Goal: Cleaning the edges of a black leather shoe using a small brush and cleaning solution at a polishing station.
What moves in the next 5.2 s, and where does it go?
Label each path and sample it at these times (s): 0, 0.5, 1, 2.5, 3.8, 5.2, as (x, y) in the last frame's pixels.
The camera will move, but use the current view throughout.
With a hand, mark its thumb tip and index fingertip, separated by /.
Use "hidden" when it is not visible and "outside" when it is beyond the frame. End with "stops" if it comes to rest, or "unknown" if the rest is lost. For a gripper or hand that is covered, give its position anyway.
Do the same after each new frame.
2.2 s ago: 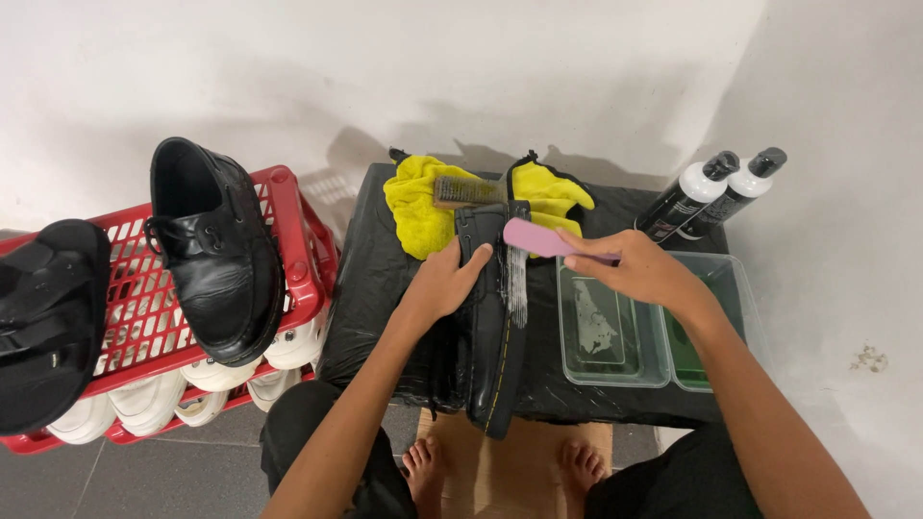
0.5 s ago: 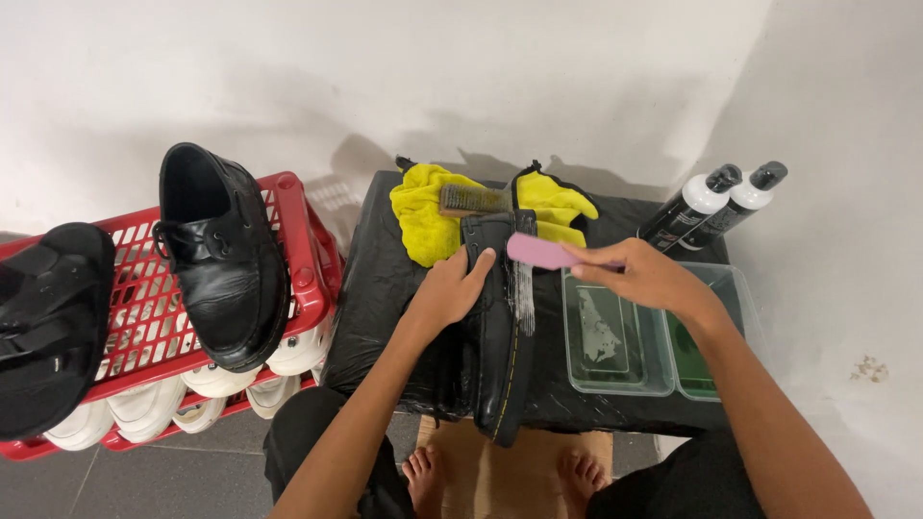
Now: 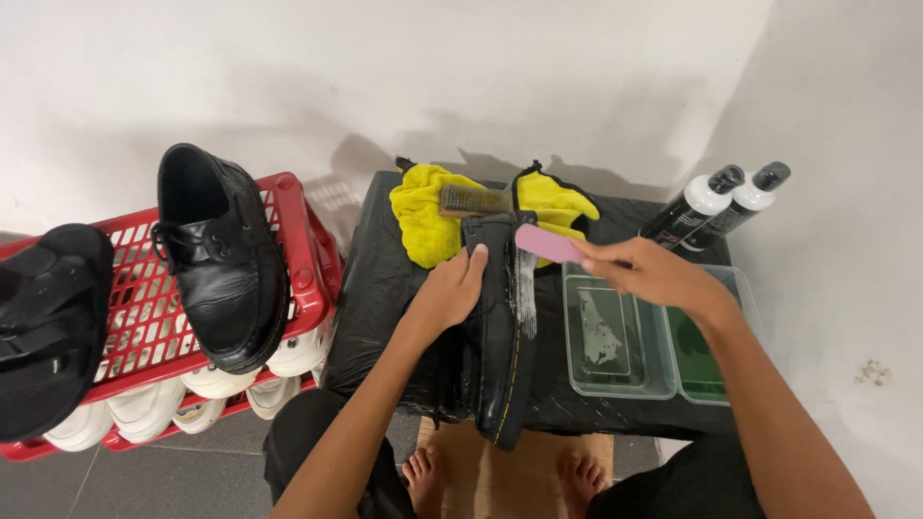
pink cleaning brush: (558, 248) (566, 238) (567, 257) (561, 274) (567, 253) (577, 245)
right hand: (591, 266)/(571, 244) (601, 254)/(579, 228) (600, 267)/(584, 248) (591, 290)/(571, 271) (598, 269)/(583, 247) (605, 262)/(591, 239)

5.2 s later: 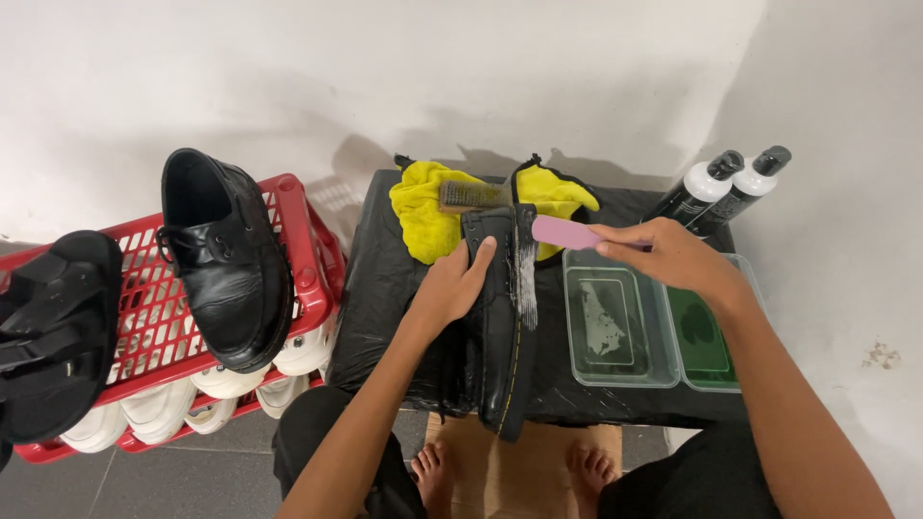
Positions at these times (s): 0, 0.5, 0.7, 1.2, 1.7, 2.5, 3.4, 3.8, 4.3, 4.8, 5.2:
pink cleaning brush: (577, 235) (567, 249) (564, 260) (571, 250) (569, 241) (564, 235) (554, 238) (550, 258) (552, 228) (550, 257) (553, 247)
right hand: (605, 252)/(591, 229) (598, 260)/(582, 241) (585, 273)/(567, 252) (600, 265)/(586, 243) (600, 256)/(584, 236) (593, 249)/(579, 229) (583, 253)/(570, 234) (577, 269)/(565, 251) (579, 241)/(566, 222) (577, 263)/(563, 252) (578, 257)/(569, 242)

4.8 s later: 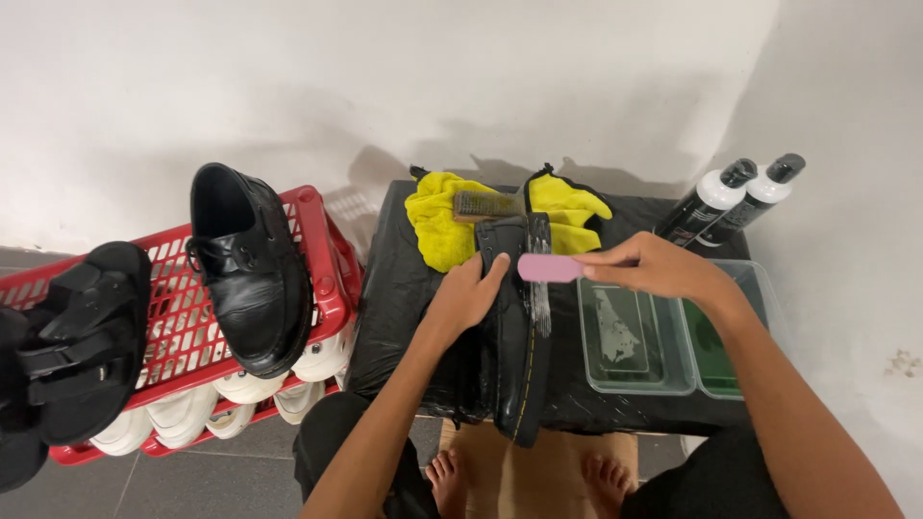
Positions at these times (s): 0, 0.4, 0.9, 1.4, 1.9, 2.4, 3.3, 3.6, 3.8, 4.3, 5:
pink cleaning brush: (562, 268) (565, 258) (567, 271) (570, 248) (570, 259) (571, 247) (570, 249) (569, 249) (572, 259) (573, 258) (575, 239)
right hand: (589, 274)/(575, 263) (591, 268)/(581, 253) (589, 281)/(576, 264) (595, 259)/(583, 245) (599, 271)/(586, 252) (598, 260)/(586, 243) (598, 264)/(585, 246) (592, 263)/(584, 244) (598, 265)/(588, 250) (600, 278)/(590, 255) (598, 257)/(591, 233)

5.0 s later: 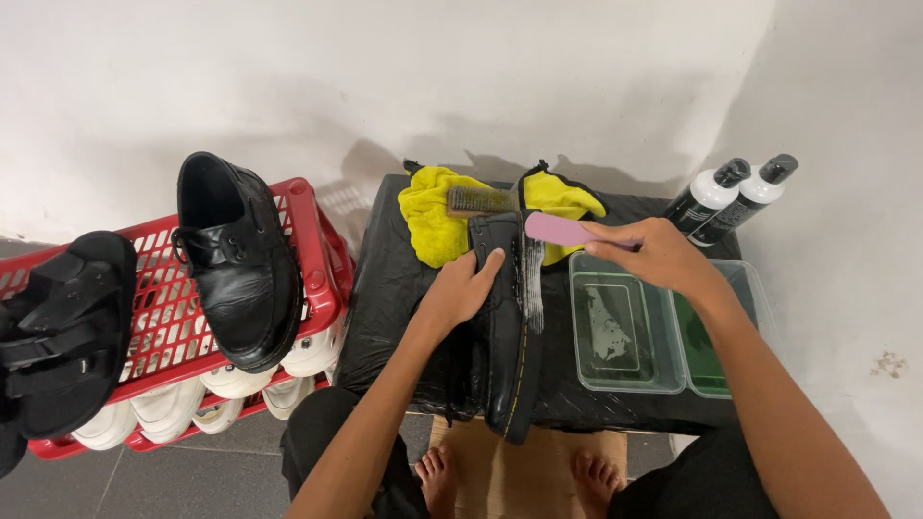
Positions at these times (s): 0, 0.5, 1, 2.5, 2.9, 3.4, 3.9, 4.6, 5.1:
pink cleaning brush: (570, 232) (571, 254) (562, 251) (564, 255) (570, 243) (564, 272) (570, 242) (567, 258) (567, 246)
right hand: (593, 251)/(586, 227) (599, 271)/(588, 248) (591, 273)/(578, 252) (589, 275)/(575, 256) (597, 262)/(585, 244) (584, 291)/(570, 269) (594, 260)/(581, 237) (596, 276)/(583, 251) (593, 269)/(583, 244)

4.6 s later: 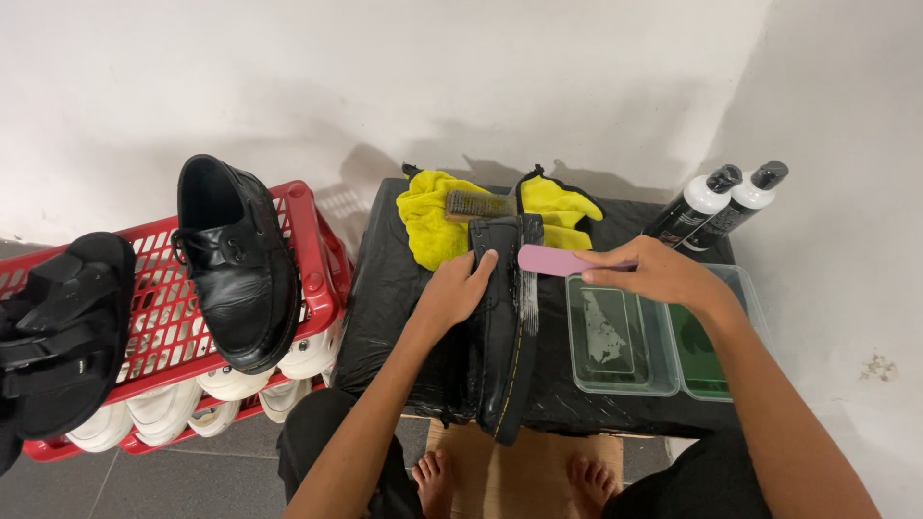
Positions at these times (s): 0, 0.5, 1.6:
pink cleaning brush: (562, 262) (562, 251) (566, 240)

